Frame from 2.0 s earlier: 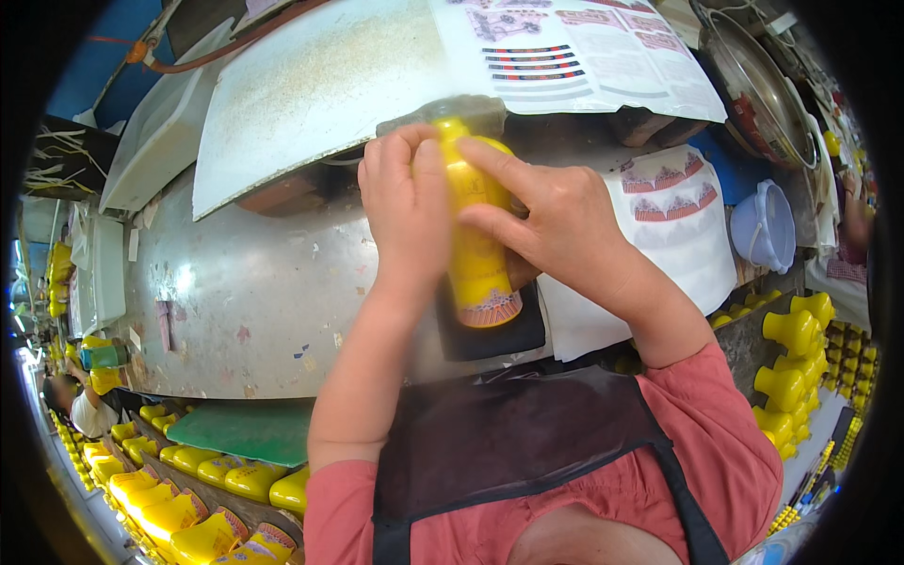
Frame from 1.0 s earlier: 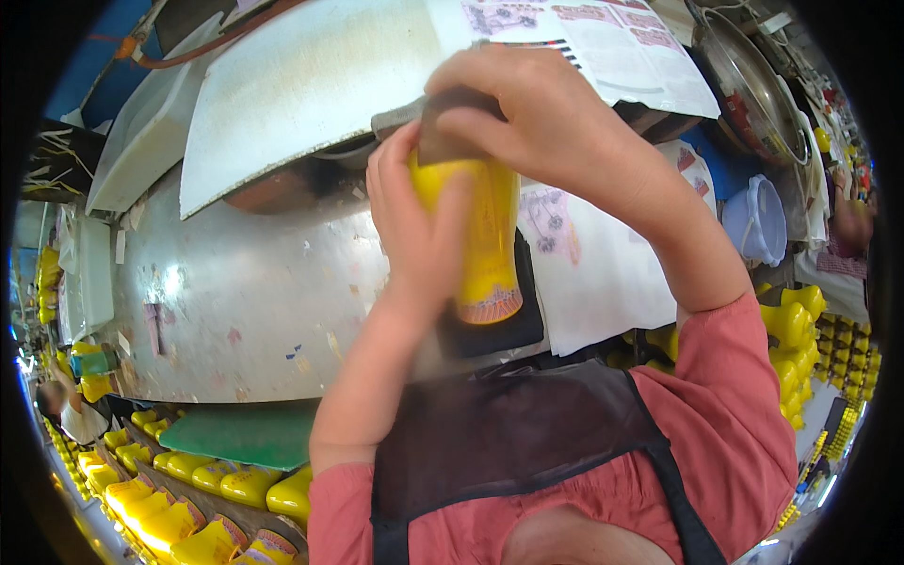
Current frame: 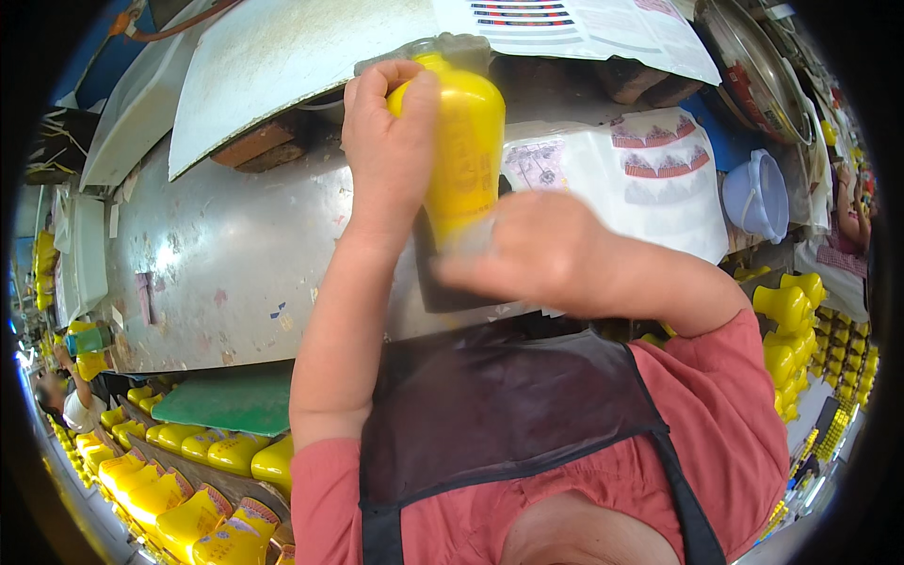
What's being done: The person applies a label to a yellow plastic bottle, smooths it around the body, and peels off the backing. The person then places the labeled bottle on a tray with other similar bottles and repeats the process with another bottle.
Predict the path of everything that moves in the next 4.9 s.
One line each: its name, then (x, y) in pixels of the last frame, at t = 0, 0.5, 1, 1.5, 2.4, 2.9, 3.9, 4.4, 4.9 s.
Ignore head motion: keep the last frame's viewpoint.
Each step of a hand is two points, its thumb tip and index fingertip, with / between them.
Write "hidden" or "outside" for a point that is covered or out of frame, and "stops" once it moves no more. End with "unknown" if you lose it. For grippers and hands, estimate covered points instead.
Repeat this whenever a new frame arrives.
brown flat scraper: (480, 194) (502, 191) (528, 230) (527, 253) (520, 253) (518, 253) (489, 171) (448, 57) (471, 44)
left hand: (422, 80)/(413, 73) (361, 91)/(399, 81) (431, 144)/(375, 92) (445, 156)/(371, 97) (463, 172)/(358, 115) (447, 180)/(363, 117) (448, 201)/(378, 127) (432, 99)/(414, 84) (400, 89)/(411, 79)
right hand: (486, 271)/(468, 266) (530, 199)/(534, 188) (513, 167)/(507, 139) (476, 188)/(481, 105) (472, 193)/(485, 113) (476, 197)/(491, 120) (500, 170)/(495, 134) (454, 46)/(453, 20) (467, 38)/(462, 14)

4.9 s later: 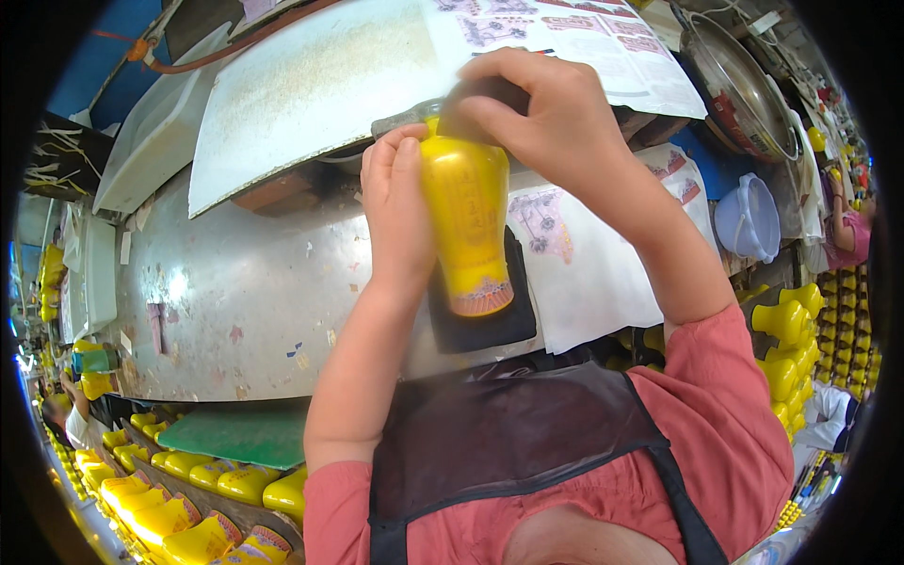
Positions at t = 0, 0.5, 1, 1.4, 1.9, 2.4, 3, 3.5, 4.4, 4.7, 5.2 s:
yellow vase-shaped bottle: (469, 212) (468, 213) (466, 208) (462, 210) (456, 206) (455, 199) (442, 203) (449, 206) (452, 205) (452, 206) (464, 218)
brown flat scraper: (477, 107) (491, 139) (482, 260) (488, 242) (478, 259) (536, 242) (588, 228) (584, 304) (580, 307) (589, 307) (610, 307)
purple floral decal: (541, 225) (541, 225) (541, 225) (541, 225) (541, 225) (541, 225) (541, 225) (541, 225) (576, 272) (571, 283) (638, 419)
left hand: (413, 146)/(422, 135) (438, 148)/(431, 140) (416, 138)/(425, 137) (422, 161)/(409, 142) (420, 229)/(394, 188) (468, 288)/(437, 239) (457, 290)/(409, 241) (470, 288)/(421, 230) (471, 285)/(424, 228) (477, 290)/(424, 232) (520, 328)/(495, 247)
right hand: (474, 102)/(468, 77) (501, 129)/(514, 108) (497, 270)/(502, 267) (508, 249)/(517, 249) (502, 276)/(496, 268) (486, 300)/(474, 290) (600, 222)/(591, 211) (583, 249)/(576, 230) (564, 259)/(567, 232) (550, 259)/(553, 257) (577, 254)/(575, 259)

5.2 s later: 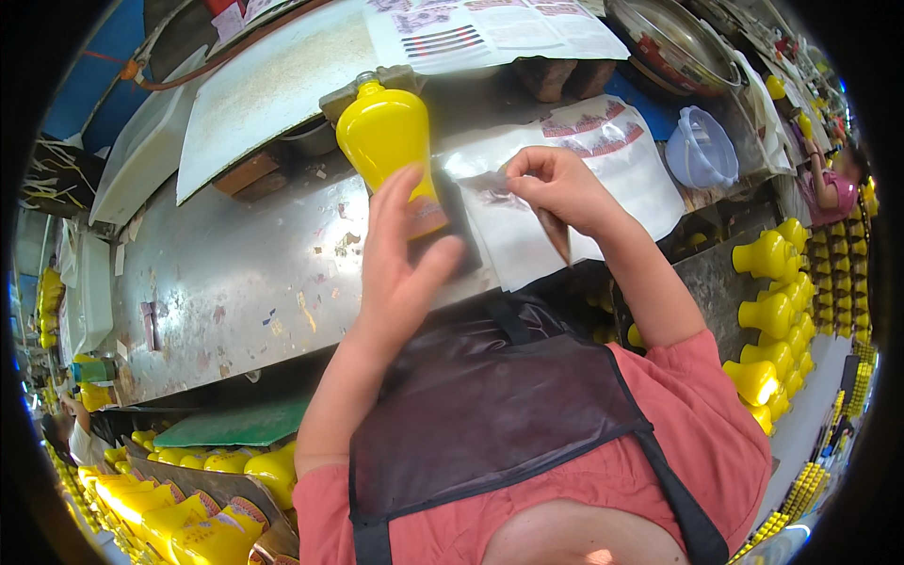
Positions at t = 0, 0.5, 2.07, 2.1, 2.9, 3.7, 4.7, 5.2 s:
brown flat scraper: (555, 233) (558, 278) hidden hidden (463, 143) (491, 216) (465, 240) (479, 228)
purple floral decal: (490, 189) (487, 221) (404, 151) (406, 151) (409, 160) (402, 163) (389, 162) (391, 164)
left hand: (450, 240)/(420, 174) (452, 212)/(443, 202) (378, 140)/(346, 115) (388, 144)/(348, 115) (392, 182)/(338, 150) (378, 172)/(331, 146) (393, 175)/(360, 118) (354, 175)/(337, 140)
right hand: (511, 186)/(512, 193) (499, 214)/(501, 214) (444, 195)/(411, 179) (444, 197)/(415, 180) (393, 87)/(402, 85) (440, 174)/(435, 107) (412, 186)/(436, 113) (429, 164)/(435, 114)

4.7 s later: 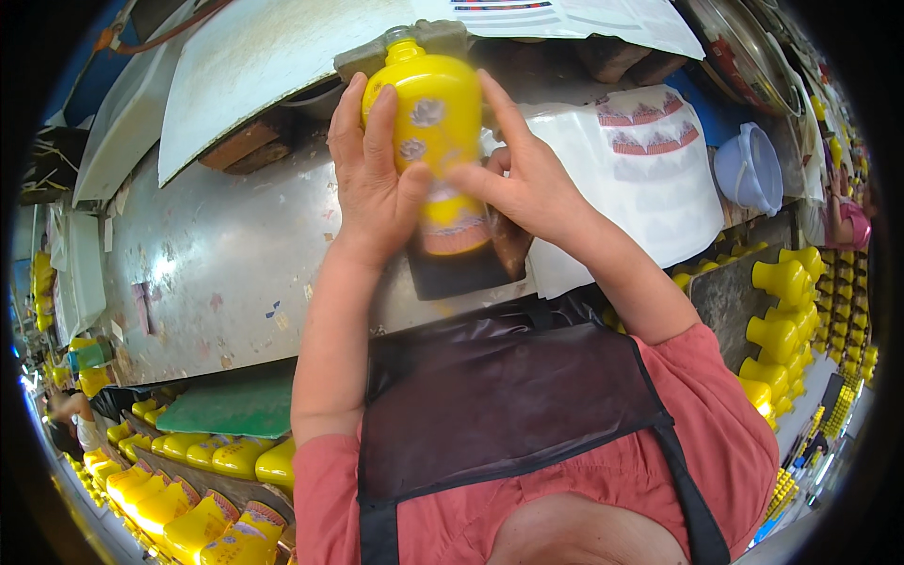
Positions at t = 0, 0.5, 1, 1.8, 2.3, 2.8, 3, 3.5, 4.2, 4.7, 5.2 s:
brown flat scraper: (510, 247) (528, 235) (509, 213) (511, 198) (504, 192) (524, 181) (538, 183) (538, 215) (514, 232) (520, 227) (531, 213)
purple floral decal: (428, 148) (430, 151) (439, 149) (443, 147) (437, 147) (450, 149) (461, 147) (445, 149) (432, 145) (433, 143) (441, 140)
left hand: (431, 163)/(391, 85) (383, 170)/(355, 107) (426, 151)/(352, 106) (454, 169)/(357, 113) (471, 170)/(367, 113) (476, 170)/(376, 115) (477, 175)/(374, 117) (413, 185)/(372, 132) (415, 181)/(370, 132) (410, 179)/(370, 130) (400, 175)/(365, 125)
right hand: (453, 178)/(484, 83) (477, 153)/(483, 84) (450, 138)/(460, 53) (445, 125)/(454, 53) (438, 137)/(399, 102) (450, 117)/(421, 62) (468, 103)/(454, 47) (482, 150)/(484, 72) (465, 158)/(481, 77) (470, 153)/(481, 75) (488, 136)/(488, 82)

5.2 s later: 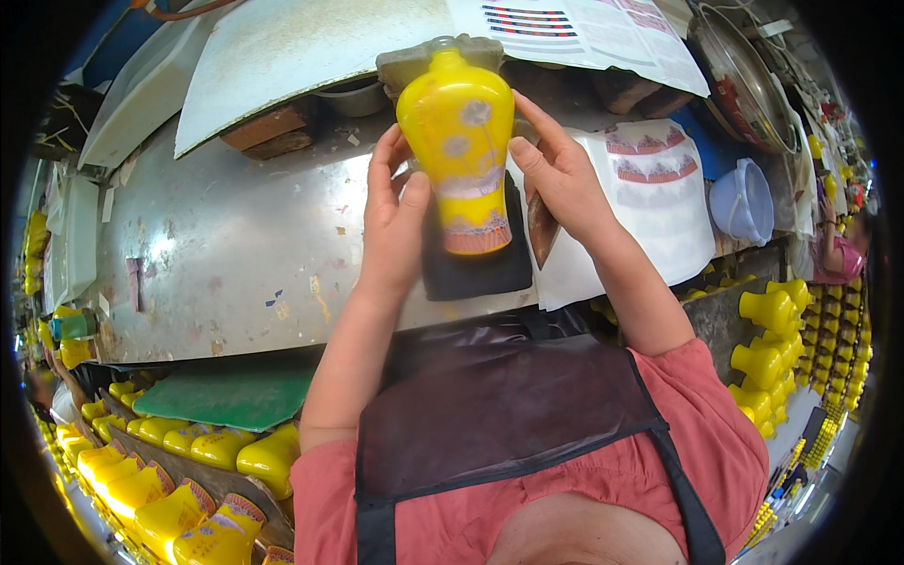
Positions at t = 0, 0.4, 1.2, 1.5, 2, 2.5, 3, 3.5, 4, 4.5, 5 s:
brown flat scraper: (541, 226) (540, 244) (473, 156) (461, 224) (493, 168) (522, 118) (546, 134) (519, 238) (516, 242) (514, 231) (523, 234)
purple floral decal: (465, 148) (460, 149) (453, 144) (459, 152) (444, 155) (439, 150) (453, 151) stops
left hand: (424, 176)/(394, 125) (447, 180)/(404, 109) (469, 184)/(397, 113) (431, 158)/(378, 105) (413, 126)/(399, 102) (454, 149)/(373, 99) (447, 147)/(373, 110) (447, 164)/(379, 116) (467, 180)/(385, 127) (450, 160)/(384, 115) (454, 175)/(383, 122)
right hand: (510, 149)/(512, 100) (491, 178)/(512, 96) (496, 149)/(485, 114) (494, 238)/(475, 236) (492, 229)/(473, 218) (525, 128)/(533, 98) (546, 93)/(527, 82) (478, 174)/(494, 110) (467, 191)/(495, 117) (477, 160)/(494, 109) (483, 171)/(496, 110)

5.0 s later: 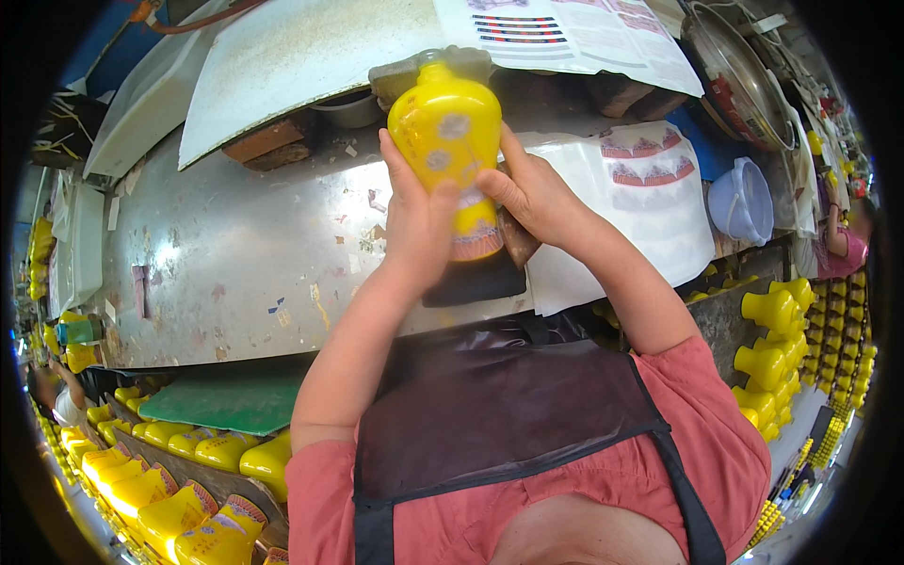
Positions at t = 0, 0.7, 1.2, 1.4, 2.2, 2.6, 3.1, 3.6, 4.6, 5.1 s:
yellow vase-shaped bottle: (453, 160) (454, 160) (458, 159) (459, 158) (456, 159) (452, 162) (438, 165) (435, 163) (445, 164) (455, 157)
brown flat scraper: (517, 240) (524, 231) (539, 196) (532, 182) (537, 190) (533, 223) (539, 223) (532, 230) (518, 216) (515, 202)
purple floral decal: (449, 160) (471, 156) (485, 155) (496, 160) (489, 154) (436, 169) (412, 180) (409, 182) (430, 172) (466, 166)
left hand: (447, 184)/(379, 134) (435, 181)/(384, 133) (359, 150)/(399, 120) (349, 151)/(399, 116) (382, 141)/(404, 115) (395, 133)/(387, 104) (356, 135)/(399, 115) (351, 134)/(401, 114) (361, 131)/(374, 96) (449, 143)/(389, 91)
right hand: (476, 179)/(490, 118) (480, 176)/(501, 100) (514, 110)/(492, 95) (518, 102)/(486, 117) (519, 104)/(495, 103) (523, 152)/(496, 90) (528, 158)/(473, 87) (517, 164)/(464, 94) (487, 150)/(473, 96) (473, 137)/(483, 91)

